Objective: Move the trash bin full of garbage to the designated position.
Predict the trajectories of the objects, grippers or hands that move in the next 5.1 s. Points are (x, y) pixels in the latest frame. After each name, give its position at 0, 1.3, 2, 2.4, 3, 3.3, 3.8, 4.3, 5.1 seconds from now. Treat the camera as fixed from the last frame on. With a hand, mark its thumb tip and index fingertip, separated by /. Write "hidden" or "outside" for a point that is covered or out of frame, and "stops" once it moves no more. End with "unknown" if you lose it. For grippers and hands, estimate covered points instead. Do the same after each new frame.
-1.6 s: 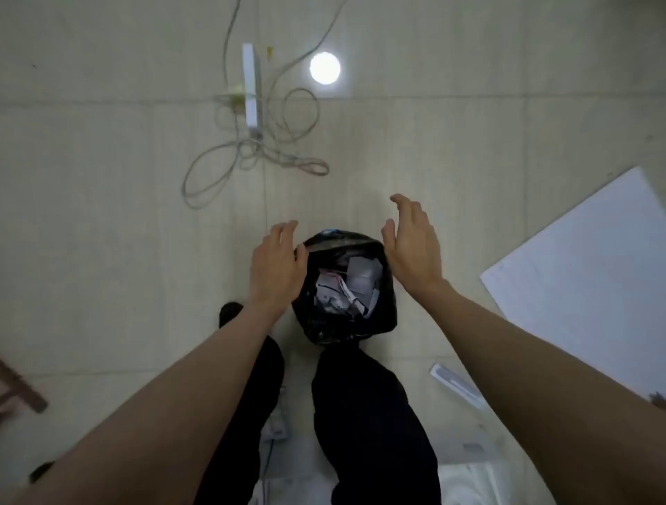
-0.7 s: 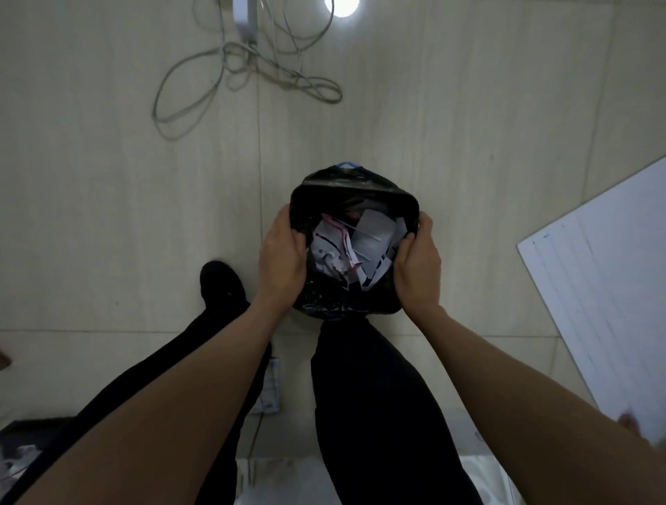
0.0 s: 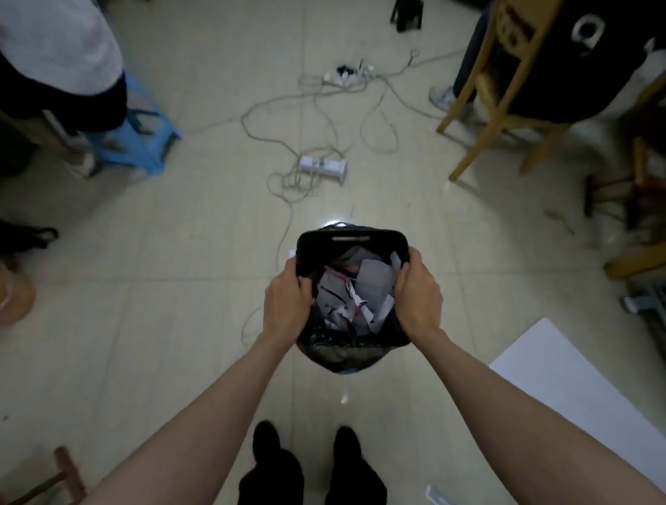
small black rectangular trash bin: (352, 292) outside outside outside outside outside outside outside outside
black garbage bag with blue drawstring: (352, 295) outside outside outside outside outside outside outside outside
left hand: (300, 276)/(300, 260) outside outside outside outside outside outside outside outside
right hand: (409, 265)/(409, 251) outside outside outside outside outside outside outside outside

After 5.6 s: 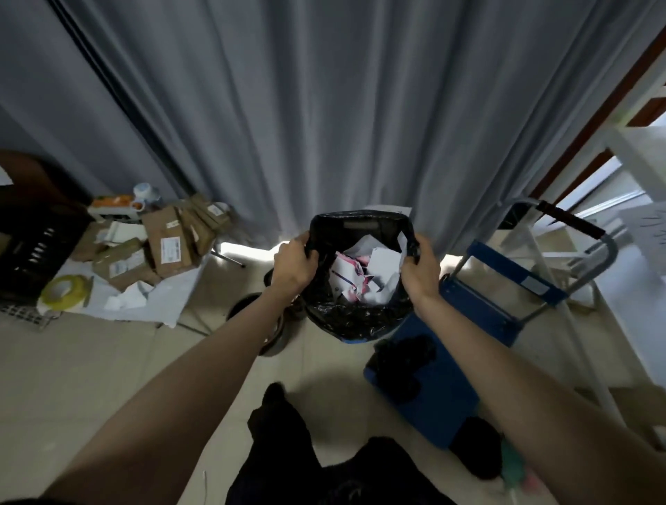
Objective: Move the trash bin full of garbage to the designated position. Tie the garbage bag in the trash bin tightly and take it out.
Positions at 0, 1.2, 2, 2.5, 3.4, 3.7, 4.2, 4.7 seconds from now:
small black rectangular trash bin: (359, 274) (335, 350) stops
black garbage bag with blue drawstring: (360, 274) (328, 347) (329, 355) (329, 362) stops
left hand: (310, 252)/(313, 239) (307, 334)/(310, 324) (311, 340)/(313, 330) (312, 345)/(312, 339) (324, 329)/(326, 329) (329, 337)/(327, 335) (342, 333)/(344, 331) (333, 331)/(334, 326)
right hand: (412, 259)/(411, 232) (351, 344)/(356, 335) (353, 350)/(355, 346) (354, 358)/(355, 354) (353, 340)/(353, 338) (350, 345)/(351, 346) (346, 346)/(354, 337) (362, 359)/(360, 356)

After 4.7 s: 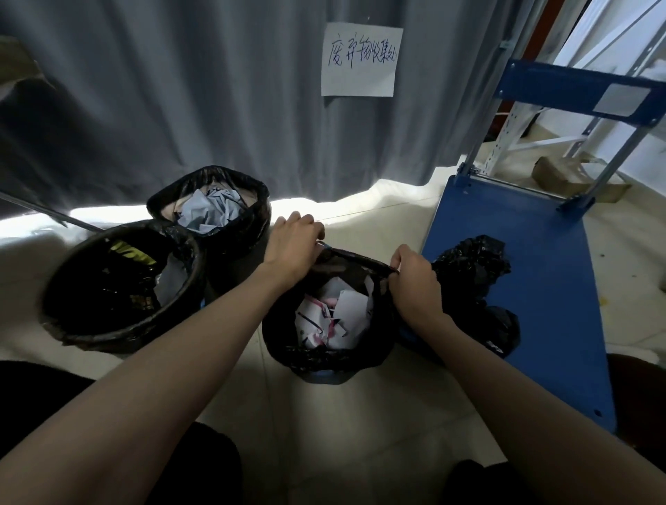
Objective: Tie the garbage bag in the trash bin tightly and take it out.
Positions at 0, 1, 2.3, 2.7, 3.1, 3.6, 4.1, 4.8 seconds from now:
left hand: (322, 240)/(321, 231) (265, 267)/(269, 270) (284, 253)/(281, 243) (317, 365)/(312, 339) (358, 316)/(330, 322) (351, 312)/(354, 316) (335, 317)/(328, 295) (291, 346)/(286, 344)
right hand: (402, 276)/(397, 270) (366, 292)/(379, 297) (375, 280)/(388, 268) (385, 314)/(409, 291) (389, 293)/(387, 290) (372, 309)/(357, 296) (374, 294)/(374, 303) (392, 337)/(393, 322)

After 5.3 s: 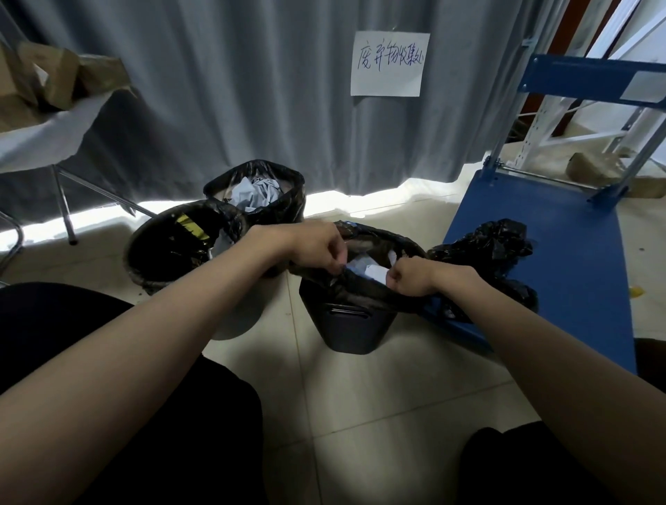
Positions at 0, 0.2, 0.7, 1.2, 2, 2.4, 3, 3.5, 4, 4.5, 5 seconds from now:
black garbage bag with blue drawstring: (358, 267) (357, 273) (352, 278) (351, 274) (353, 285) (354, 284) (353, 290) (352, 289) (357, 287) stops
left hand: (337, 269)/(337, 272) (350, 287)/(331, 295) (298, 250)/(282, 238) (291, 230)/(287, 218) (350, 214)/(355, 212) (356, 211)/(358, 208) (373, 194)/(372, 195) (362, 215)/(360, 205) (353, 214)/(351, 213) (376, 216)/(369, 205) (366, 178)/(364, 181)
right hand: (390, 280)/(395, 291) (394, 291)/(402, 294) (408, 247)/(410, 255) (418, 246)/(415, 248) (406, 248)/(413, 243) (379, 224)/(375, 218) (382, 223)/(381, 224) (364, 213)/(365, 215) (373, 199)/(372, 208) (376, 191)/(376, 194) (378, 226)/(379, 228)

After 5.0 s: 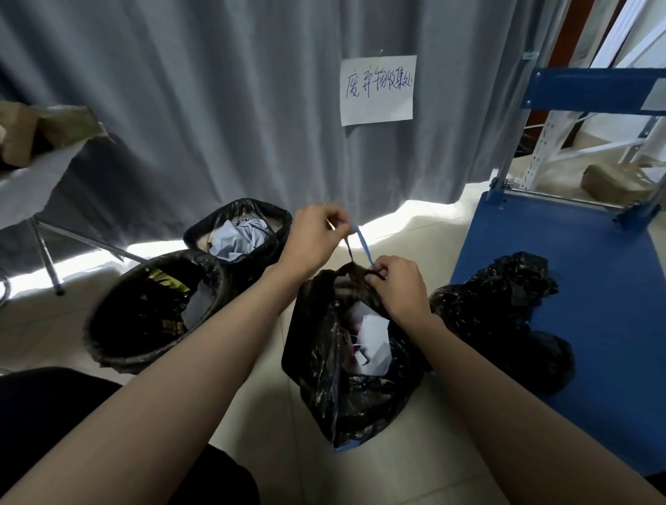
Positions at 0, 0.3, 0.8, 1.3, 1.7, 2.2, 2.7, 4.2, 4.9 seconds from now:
black garbage bag with blue drawstring: (354, 352) (356, 348) (359, 356) (346, 362) (347, 337) (346, 340) (344, 346) (346, 338) (340, 340)
left hand: (352, 226)/(350, 229) (347, 218)/(335, 209) (345, 295)/(331, 279) (365, 360)/(338, 355) (352, 402)/(342, 381) (336, 321)/(334, 320) (332, 315)/(334, 310) (324, 318)/(320, 319) (319, 316)/(319, 278)
right hand: (372, 276)/(373, 279) (366, 279)/(370, 282) (401, 308)/(406, 301) (405, 304)/(393, 301) (413, 298)/(401, 289) (355, 315)/(348, 322) (342, 326)/(349, 320) (353, 279)/(353, 284) (324, 265)/(330, 269)

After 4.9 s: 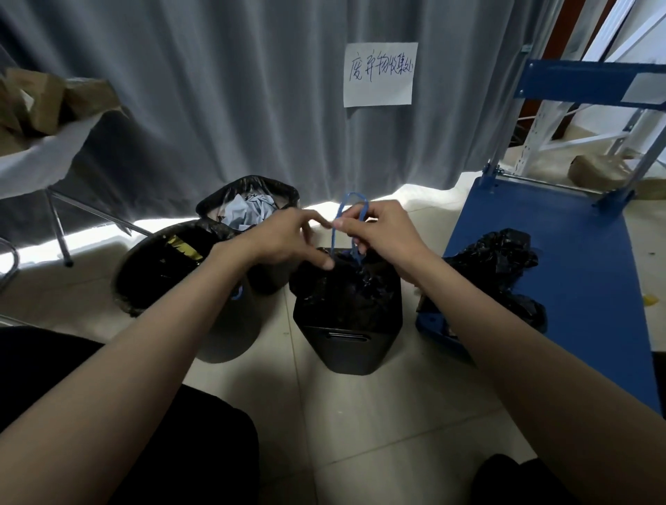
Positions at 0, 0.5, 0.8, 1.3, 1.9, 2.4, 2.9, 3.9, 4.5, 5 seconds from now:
left hand: (332, 267)/(331, 237) (335, 236)/(326, 239) (329, 228)/(324, 230) (324, 233)/(323, 235) (298, 217)/(294, 220) (352, 212)/(344, 207) (356, 229)/(348, 221) (376, 237)/(356, 232) (355, 230)/(349, 225) (369, 229)/(363, 226)
right hand: (337, 222)/(342, 226) (353, 285)/(356, 272) (350, 289)/(364, 288) (339, 233)/(346, 237) (372, 202)/(362, 205) (346, 230)/(342, 234) (351, 223)/(351, 227) (362, 227)/(361, 224) (359, 221)/(353, 225) (356, 224)/(357, 236)

